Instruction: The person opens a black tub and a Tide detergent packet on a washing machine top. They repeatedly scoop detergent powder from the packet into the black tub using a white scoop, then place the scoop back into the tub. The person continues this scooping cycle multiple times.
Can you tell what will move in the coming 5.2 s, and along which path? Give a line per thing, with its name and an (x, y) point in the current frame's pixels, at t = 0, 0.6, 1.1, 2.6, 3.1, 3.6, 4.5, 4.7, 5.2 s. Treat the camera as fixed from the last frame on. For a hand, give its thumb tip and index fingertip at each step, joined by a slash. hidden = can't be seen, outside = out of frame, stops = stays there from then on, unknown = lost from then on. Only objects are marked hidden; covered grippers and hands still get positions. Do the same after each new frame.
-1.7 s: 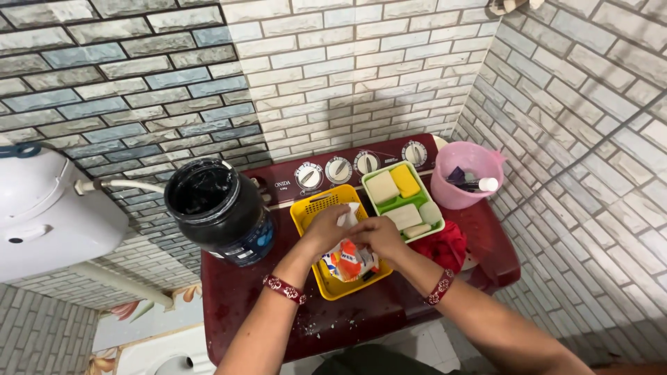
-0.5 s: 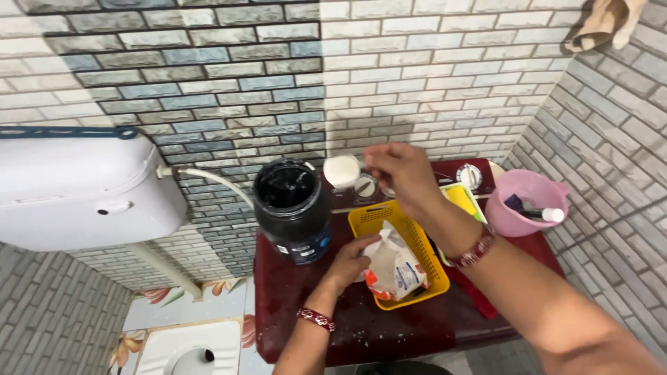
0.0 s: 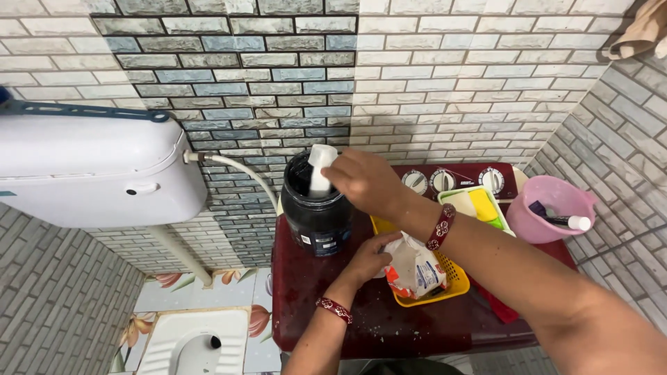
white and orange Tide detergent packet: (415, 269) (414, 265) (415, 269) (421, 276) (414, 266) (420, 263) (425, 259) (427, 257) (424, 252)
white plastic scoop: (323, 157) (441, 232) hidden hidden (449, 257) (457, 258) (463, 260) (467, 264) (475, 252)
left hand: (389, 260)/(402, 236) (393, 260)/(393, 245) (403, 246)/(399, 237) (406, 249)/(413, 239) (408, 238)/(413, 236) (412, 227)/(415, 225) (424, 228)/(423, 220) (416, 250)/(414, 215) (409, 286)/(391, 280)
right hand: (335, 181)/(327, 173) (456, 219)/(455, 212) (425, 244)/(421, 226) (421, 241)/(419, 236) (436, 284)/(432, 281) (451, 295)/(441, 284) (475, 272)/(471, 253) (483, 266)/(481, 254) (461, 258)/(460, 252)

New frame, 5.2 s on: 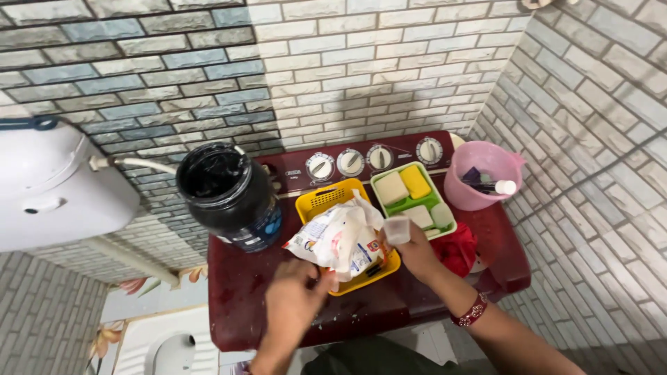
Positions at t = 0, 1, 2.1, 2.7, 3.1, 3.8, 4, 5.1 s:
white plastic scoop: (397, 230) (319, 251) (354, 247) (353, 256) (354, 248) (346, 231) (377, 214) (337, 291)
left hand: (329, 275)/(311, 271) (322, 264)/(314, 264) (327, 279)/(323, 280) (309, 260)/(304, 247) (304, 249)/(304, 244) (334, 262)/(319, 245) (343, 270)/(320, 247) (319, 257)/(320, 261)
right hand: (384, 238)/(383, 232) (317, 247)/(312, 241) (344, 250)/(340, 245) (339, 265)/(339, 247) (341, 258)/(335, 240) (339, 231)/(333, 220) (360, 210)/(357, 203) (328, 280)/(329, 266)

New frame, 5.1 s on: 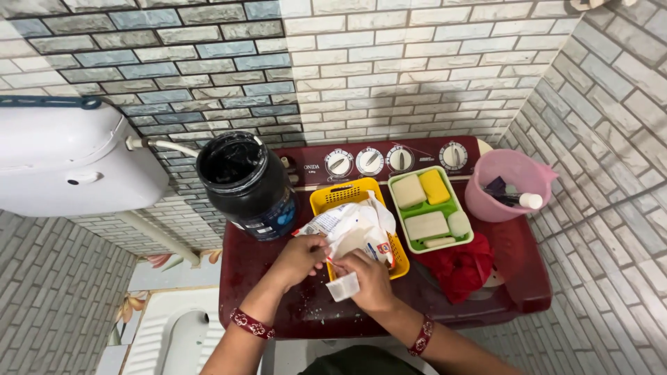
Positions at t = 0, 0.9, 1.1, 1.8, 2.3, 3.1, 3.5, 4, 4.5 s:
white plastic scoop: (343, 286) (346, 295) (348, 295) (362, 288) (365, 268) (351, 241) (346, 226) (341, 233) (345, 201)
left hand: (329, 250)/(330, 254) (328, 266)/(328, 262) (326, 262)/(325, 259) (337, 269)/(329, 271) (329, 266)/(332, 265) (352, 270)/(354, 265) (323, 256)/(315, 266) (342, 251)/(336, 257) (327, 268)/(324, 275)
right hand: (334, 275)/(336, 261) (336, 279)/(336, 261) (337, 281)/(337, 261) (345, 280)/(338, 261) (345, 258)/(338, 241) (347, 245)/(339, 232) (344, 234)/(339, 223) (341, 234)/(335, 225) (344, 209)/(339, 198)

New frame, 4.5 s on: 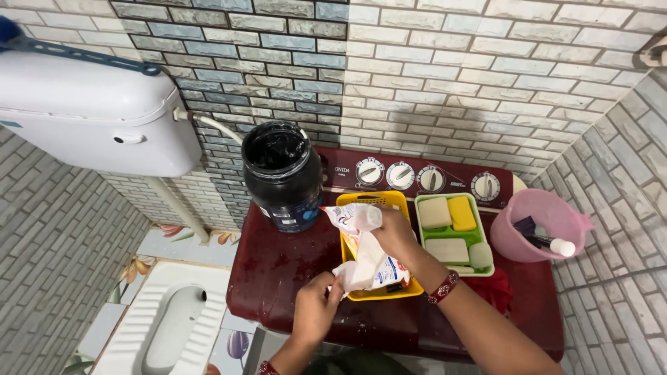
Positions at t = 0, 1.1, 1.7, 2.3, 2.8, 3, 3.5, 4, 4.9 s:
white and orange Tide detergent packet: (364, 250) (369, 253) (357, 254) (357, 252) (359, 254) (357, 250) (360, 263) (356, 263) (352, 262)
white plastic scoop: (368, 218) hidden (366, 300) (406, 254) (399, 257) (401, 252) (368, 255) (359, 267) (387, 230)
left hand: (340, 279)/(336, 286) (353, 254)/(352, 241) (336, 249)/(338, 233) (377, 302)/(365, 286) (369, 313)/(377, 289) (359, 292)/(364, 276) (339, 250)/(351, 234) (335, 249)/(344, 231) (326, 266)/(336, 238)
right hand: (366, 225)/(362, 213) (378, 277)/(365, 262) (384, 288)/(380, 282) (432, 251)/(432, 250) (419, 256)/(422, 256) (416, 260)/(416, 256) (387, 267)/(386, 264) (375, 272)/(378, 270) (422, 233)/(423, 234)

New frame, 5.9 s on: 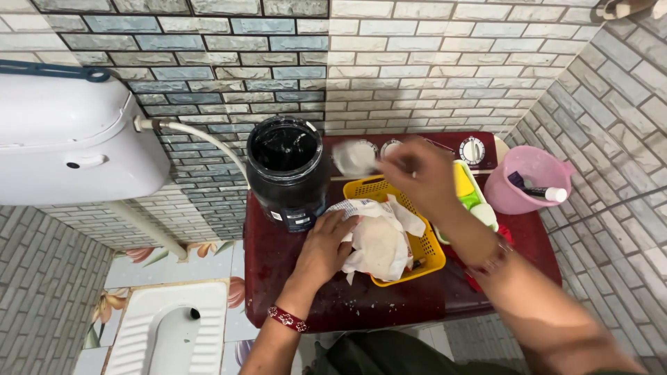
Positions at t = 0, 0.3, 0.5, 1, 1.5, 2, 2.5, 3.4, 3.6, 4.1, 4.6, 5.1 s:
white plastic scoop: (354, 157) (385, 235) (382, 238) (382, 249) (398, 201) (312, 109) (306, 121) (377, 242) (376, 249) (393, 238) (355, 138) (289, 112)
left hand: (349, 246)/(357, 216) (352, 256)/(360, 218) (361, 264)/(357, 216) (365, 263)/(354, 216) (358, 265)/(354, 220) (327, 269)/(329, 229) (320, 264)/(318, 228) (351, 253)/(358, 249) (351, 254)/(357, 250) (346, 256)/(354, 247) (304, 247)/(299, 231) (221, 215)/(250, 188)
right hand: (383, 166)/(387, 162) (414, 241)/(415, 238) (399, 250)/(398, 246) (395, 251)/(398, 250) (433, 204)/(436, 206) (337, 113)/(343, 110) (330, 155)/(332, 152) (390, 251)/(393, 250) (391, 250)/(394, 249) (430, 240)/(432, 241) (393, 141)/(396, 140) (309, 148)/(310, 142)

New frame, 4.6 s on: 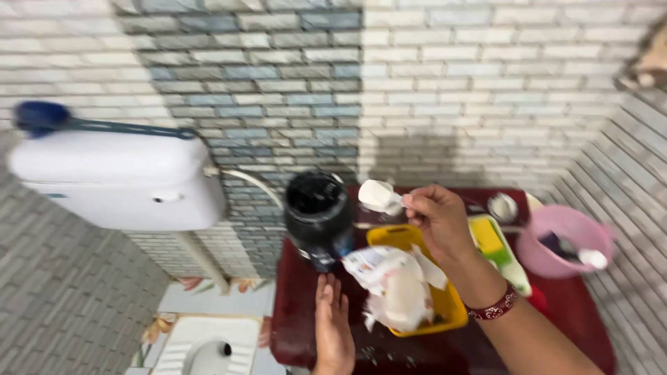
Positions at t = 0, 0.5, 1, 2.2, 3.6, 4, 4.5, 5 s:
black plastic tub: (319, 220) (319, 220) (319, 220) (336, 252) (317, 221) (317, 221) (317, 221) (336, 249)
white plastic scoop: (376, 195) (321, 171) (416, 241) hidden hidden (415, 296) (439, 286) (368, 239)
left hand: (325, 288)/(324, 274) (258, 249)/(285, 230) (303, 284)/(325, 275) (346, 292)/(326, 277) (411, 335)/(390, 315) (412, 341)/(388, 319) (326, 246)/(294, 230) (359, 281)/(331, 271)
right hand: (409, 199)/(413, 199) (335, 200)/(336, 195) (440, 250)/(445, 250) (425, 293)/(429, 291) (418, 312)/(417, 309) (434, 307)/(433, 306) (476, 290)/(474, 287) (406, 238)/(406, 236)

